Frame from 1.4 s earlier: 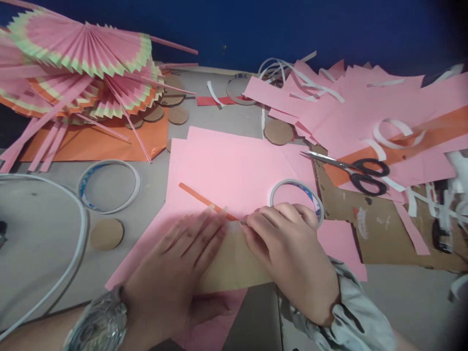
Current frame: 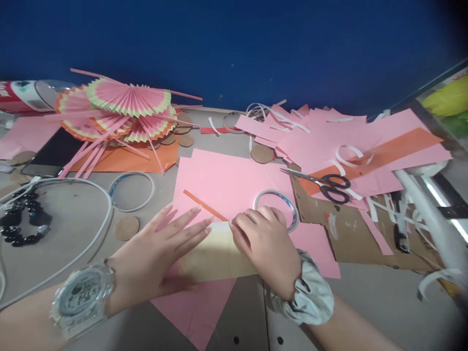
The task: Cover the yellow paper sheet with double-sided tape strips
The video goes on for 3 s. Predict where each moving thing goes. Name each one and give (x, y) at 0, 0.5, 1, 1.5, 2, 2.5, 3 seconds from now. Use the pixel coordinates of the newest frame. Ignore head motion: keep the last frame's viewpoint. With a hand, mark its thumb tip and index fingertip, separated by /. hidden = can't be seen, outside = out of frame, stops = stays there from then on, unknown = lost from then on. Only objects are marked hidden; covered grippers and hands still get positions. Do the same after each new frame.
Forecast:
left hand: (200, 282)/(211, 231) (205, 282)/(216, 230) (177, 284)/(186, 228) (224, 289)/(227, 236) (226, 292)/(227, 233) (225, 291)/(226, 233) (226, 288)/(226, 234)
right hand: (235, 224)/(238, 230) (236, 224)/(238, 231) (235, 225)/(238, 231) (235, 225)/(237, 230) (237, 223)/(241, 229) (236, 226)/(243, 231) (235, 225)/(239, 220)

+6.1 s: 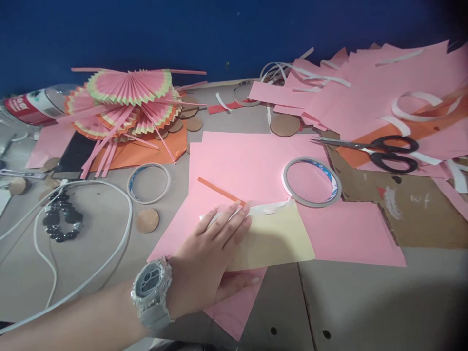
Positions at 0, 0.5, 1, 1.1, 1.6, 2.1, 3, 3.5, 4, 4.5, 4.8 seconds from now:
left hand: (255, 277)/(251, 218) (256, 279)/(250, 220) (253, 279)/(247, 218) (251, 279)/(245, 217) (245, 274)/(243, 216) (267, 267)/(262, 207) (264, 267)/(251, 201) (265, 270)/(252, 202) (265, 272)/(256, 208) (268, 282)/(257, 209) (284, 278)/(271, 207)

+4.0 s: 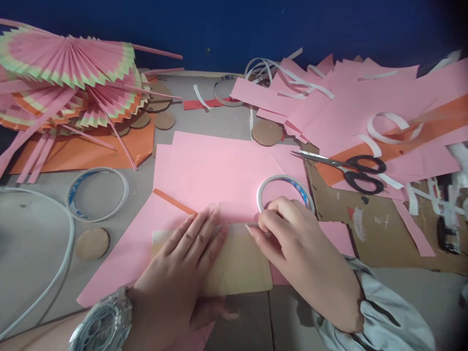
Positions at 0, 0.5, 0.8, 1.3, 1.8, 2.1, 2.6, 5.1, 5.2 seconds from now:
yellow paper sheet: (227, 265) (227, 265) (227, 265) (227, 265) (227, 265) (227, 265) (227, 265) (234, 291) (234, 290)
left hand: (233, 304)/(229, 229) (234, 319)/(229, 231) (252, 314)/(245, 229) (247, 317)/(239, 230) (254, 326)/(246, 232) (257, 325)/(245, 233) (255, 250)/(253, 218) (251, 245)/(259, 245) (251, 245)/(259, 245)
right hand: (256, 225)/(265, 234) (258, 226)/(267, 229) (258, 228)/(267, 232) (263, 227)/(264, 230) (262, 225)/(263, 231) (260, 227)/(264, 233) (268, 229)/(270, 239) unknown

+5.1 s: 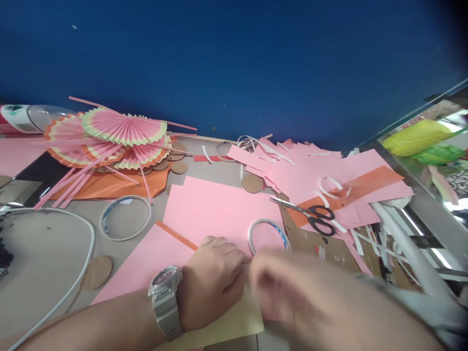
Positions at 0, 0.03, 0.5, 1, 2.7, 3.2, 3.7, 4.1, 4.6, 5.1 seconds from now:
yellow paper sheet: (227, 324) (227, 322) (221, 317) (219, 316) (241, 310) (240, 310) (240, 310) (240, 311) (238, 310) (236, 314)
black-handled scissors: (308, 214) (308, 214) (313, 217) (311, 338) hidden hidden (278, 287) (277, 285) (276, 286) (277, 290)
left hand: (243, 274)/(249, 275) (243, 273)/(249, 274) (247, 271)/(249, 275) (247, 261)/(243, 272) (246, 252)/(242, 266) (247, 252)/(239, 268) (246, 252)/(241, 267) (246, 253)/(239, 268) (247, 251)/(240, 267) (247, 252)/(242, 270)

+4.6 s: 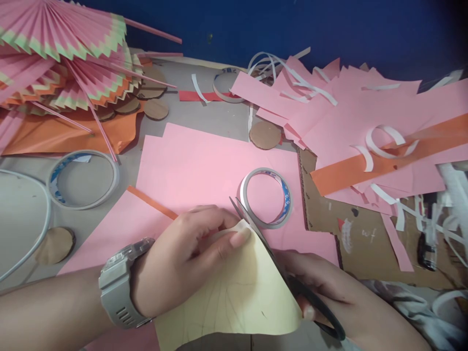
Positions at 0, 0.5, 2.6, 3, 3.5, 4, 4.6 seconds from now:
yellow paper sheet: (228, 292) (224, 298) (209, 345) outside outside (198, 350) (240, 289)
roll of double-sided tape: (265, 198) (265, 198) (265, 198) (265, 198) (265, 198) (295, 176) (268, 215)
black-handled scissors: (282, 271) (281, 274) (333, 249) (346, 206) (347, 201) stops
left hand: (244, 231)/(233, 249) (244, 232)/(236, 255) (260, 278)/(242, 275) outside outside/(259, 347) unknown
right hand: (280, 300)/(289, 297) (278, 299)/(296, 300) (357, 298)/(306, 274) (361, 227)/(366, 227) (320, 211)/(323, 208) (309, 213)/(307, 218) (267, 250)/(266, 254)

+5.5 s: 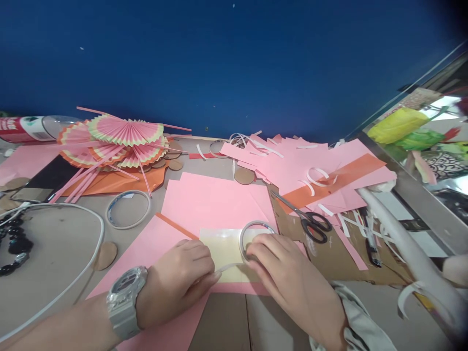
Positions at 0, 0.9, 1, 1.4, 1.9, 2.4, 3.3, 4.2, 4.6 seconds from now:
roll of double-sided tape: (258, 244) (252, 249) (253, 241) (253, 242) (252, 245) (255, 237) (256, 230) (258, 232) (255, 231)
pink sheet with orange edge strip: (150, 257) (150, 257) (150, 257) (150, 257) (150, 257) (150, 257) (160, 310) (149, 290) (151, 290)
left hand: (214, 272)/(206, 284) (210, 275)/(209, 281) (210, 274)/(210, 281) (209, 276)/(209, 282) (210, 277)/(210, 282) (210, 275)/(211, 282) (200, 260)/(204, 229) (202, 347)/(216, 257) (197, 337)/(216, 259)
right hand: (249, 259)/(250, 261) (232, 237)/(225, 243) (233, 224)/(224, 229) (233, 230)/(227, 238) (233, 225)/(226, 234) (243, 214)/(235, 208) (228, 250)/(235, 258) (222, 243)/(227, 255) (216, 243)/(220, 256)

